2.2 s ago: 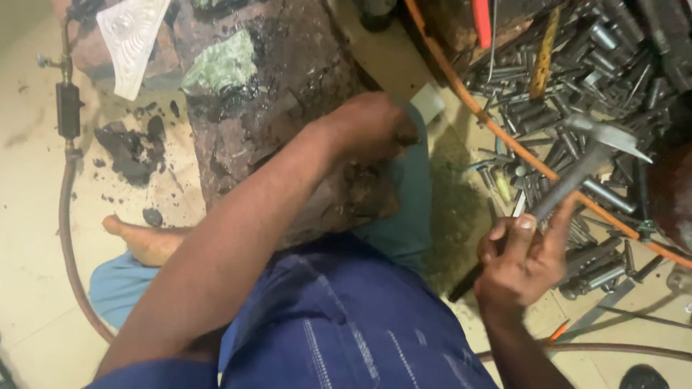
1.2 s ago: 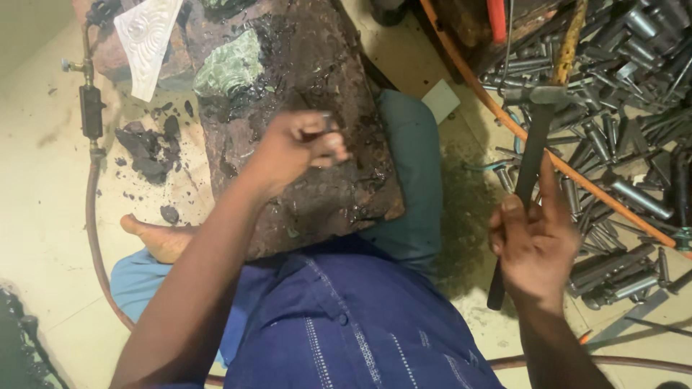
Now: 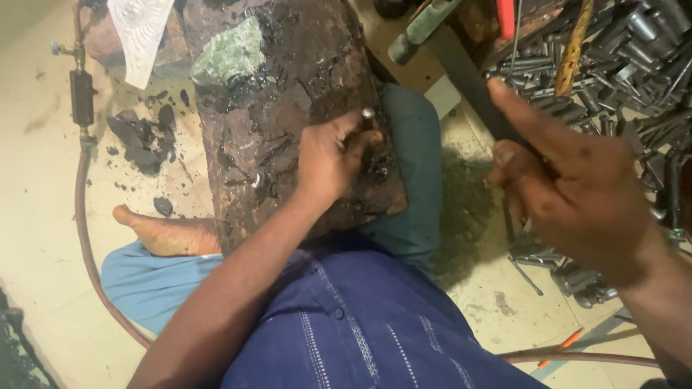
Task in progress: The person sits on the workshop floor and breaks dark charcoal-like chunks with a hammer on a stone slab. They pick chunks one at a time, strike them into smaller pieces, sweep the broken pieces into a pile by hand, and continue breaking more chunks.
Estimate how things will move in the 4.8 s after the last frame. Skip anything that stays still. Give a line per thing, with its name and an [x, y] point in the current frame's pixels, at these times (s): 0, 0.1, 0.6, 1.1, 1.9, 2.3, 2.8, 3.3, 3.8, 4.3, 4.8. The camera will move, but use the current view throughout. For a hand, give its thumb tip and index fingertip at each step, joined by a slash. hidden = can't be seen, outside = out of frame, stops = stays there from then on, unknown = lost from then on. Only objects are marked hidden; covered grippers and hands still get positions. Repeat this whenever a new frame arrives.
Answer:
black-handled steel hammer: [487, 106] [466, 113] [575, 84] [476, 133] [502, 164] [502, 218] [504, 236] [505, 232] [522, 206] [483, 189] [508, 143]
steel chisel: [365, 119] [367, 119] [375, 119] [379, 121] [393, 113] [415, 161] [427, 178] [407, 162] [408, 154] [393, 161] [394, 157]
left hand: [374, 135]/[359, 133] [376, 136]/[364, 130] [381, 137]/[371, 122] [384, 138]/[380, 120] [399, 135]/[382, 131] [405, 181]/[416, 162] [409, 187]/[424, 177] [384, 174]/[402, 157] [407, 175]/[400, 161] [404, 174]/[394, 161] [405, 173]/[395, 156]
right hand: [507, 164]/[495, 101] [497, 174]/[476, 115] [510, 173]/[487, 106] [486, 162]/[471, 107] [513, 196]/[510, 152] [495, 252]/[510, 215] [493, 271]/[513, 236] [490, 270]/[515, 238] [522, 241]/[533, 197] [518, 220]/[497, 168] [541, 180]/[521, 138]

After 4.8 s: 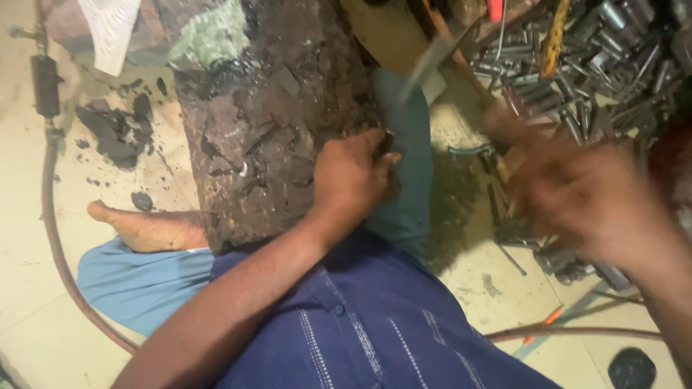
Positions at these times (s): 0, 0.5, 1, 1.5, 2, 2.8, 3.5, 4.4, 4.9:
black-handled steel hammer: [497, 124] [510, 139] [449, 185] [471, 207] [541, 189] [495, 197] [481, 195] hidden hidden
steel chisel: [385, 143] [338, 118] [367, 163] [360, 168] [373, 175] [373, 175] [87, 191] [128, 273] [140, 261]
left hand: [396, 158]/[386, 141] [357, 143]/[353, 130] [370, 178]/[366, 164] [359, 181]/[365, 165] [362, 184]/[371, 166] [362, 187]/[366, 167] [54, 160]/[50, 157] [131, 269]/[131, 269] [137, 258]/[141, 257]
right hand: [529, 160]/[509, 119] [519, 174]/[514, 124] [479, 220]/[472, 176] [485, 248]/[485, 214] [521, 270]/[507, 233] [487, 246]/[492, 202] [484, 217]/[491, 203] [391, 161]/[382, 112] [332, 158]/[335, 102]

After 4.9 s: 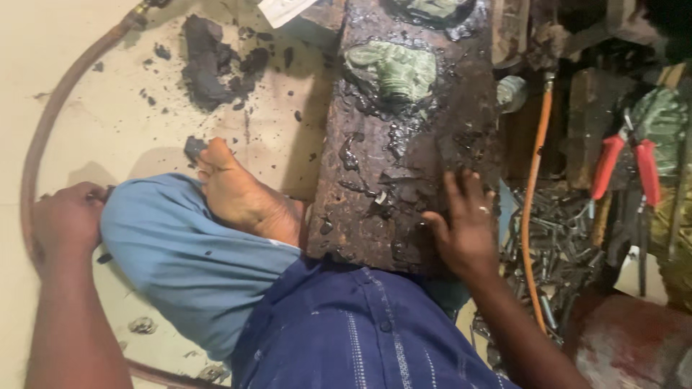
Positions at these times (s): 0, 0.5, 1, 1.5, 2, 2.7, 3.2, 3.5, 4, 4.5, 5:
steel chisel: [99, 197] [88, 206] hidden hidden hidden hidden hidden hidden hidden hidden hidden
pitch-coated slab with green figures: [411, 124] [411, 124] [403, 124] [402, 127] [401, 129] [412, 128] [379, 131] [314, 118] [313, 115] [315, 75] [318, 134]
left hand: [100, 193]/[102, 192] [97, 206]/[93, 197] [178, 163]/[145, 132] [317, 151]/[286, 120] [308, 146]/[280, 117] [330, 155]/[316, 149] [204, 80]/[263, 97] [24, 65]/[109, 48] [102, 98]/[129, 95] [119, 111]/[125, 99] [100, 108]/[100, 94]
right hand: [422, 215]/[448, 174] [450, 161]/[471, 131] [489, 142]/[496, 133] [490, 133]/[480, 130] [477, 131]/[492, 112] [485, 124]/[477, 119] [466, 130]/[454, 131] [417, 149]/[408, 143] [370, 149]/[369, 153] [337, 80]/[328, 85] [388, 135]/[384, 141]

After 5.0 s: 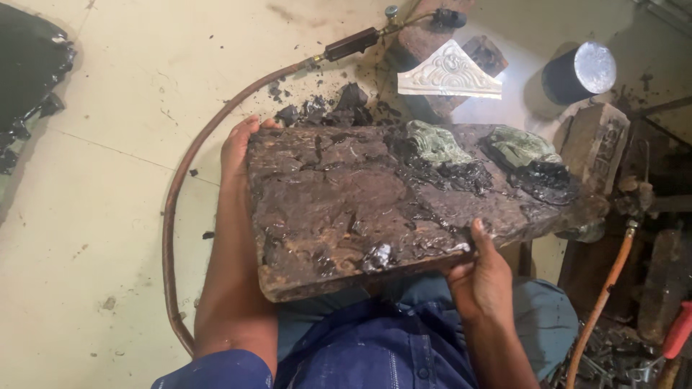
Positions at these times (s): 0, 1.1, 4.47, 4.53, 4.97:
pitch-coated slab with green figures: [411, 200] [401, 205] outside outside hidden
left hand: [256, 122]/[257, 112] [250, 117]/[258, 109] outside outside unknown
right hand: [479, 223]/[471, 226] [471, 240]/[459, 235] outside outside unknown

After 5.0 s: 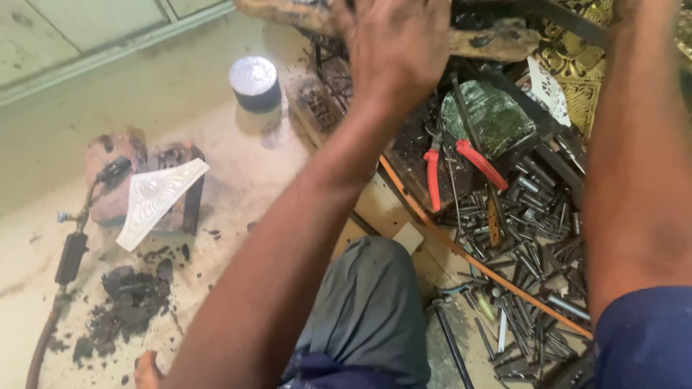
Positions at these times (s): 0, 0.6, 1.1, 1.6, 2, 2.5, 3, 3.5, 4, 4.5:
pile of dark chunks: [128, 305] [128, 305] [128, 305] [128, 305] [128, 305] [141, 302] [150, 283] [152, 293] [146, 301] [151, 295]
thin dark steel punch: hidden hidden hidden hidden [204, 306] [176, 322] [145, 340] [110, 359] [284, 259] [286, 255]

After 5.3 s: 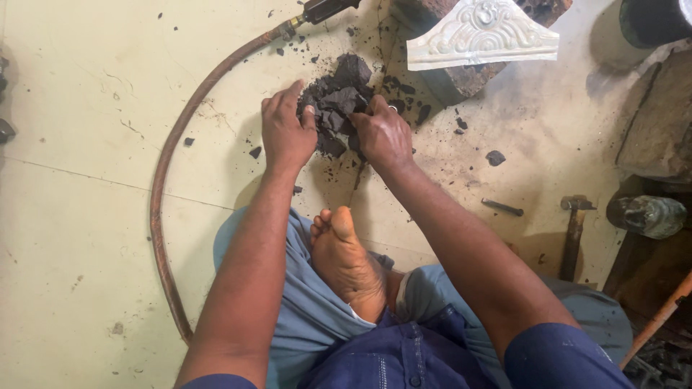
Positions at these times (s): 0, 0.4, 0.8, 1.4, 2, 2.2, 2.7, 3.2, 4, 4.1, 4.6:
small wooden-handled hammer: [572, 240] [572, 240] [572, 240] [572, 240] [572, 240] [572, 240] [585, 233] [566, 219] [532, 218] [539, 223] [517, 218]
pile of dark chunks: [337, 108] [333, 111] [334, 109] [348, 109] [348, 123] [341, 125] [347, 119] [335, 129] [320, 124] stops
single dark chunk: hidden hidden hidden hidden hidden hidden hidden hidden [429, 152] [437, 156] [418, 160]
left hand: [307, 107]/[297, 80] [270, 134]/[234, 109] [297, 134]/[287, 106] [324, 102]/[309, 53] [338, 100]/[348, 65] [319, 97]/[314, 66] [325, 144]/[322, 125] [348, 130]/[350, 89] [441, 139]/[434, 140] [443, 144]/[434, 143] [429, 168]/[426, 138]
right hand: [354, 121]/[350, 115] [366, 111]/[357, 117] [373, 124]/[375, 122] [524, 174]/[534, 162] [551, 231]/[572, 217] [553, 230]/[578, 224] [559, 227]/[579, 220] [540, 207]/[549, 189] [482, 193]/[497, 181] [486, 194]/[502, 182] [463, 191]/[462, 168]

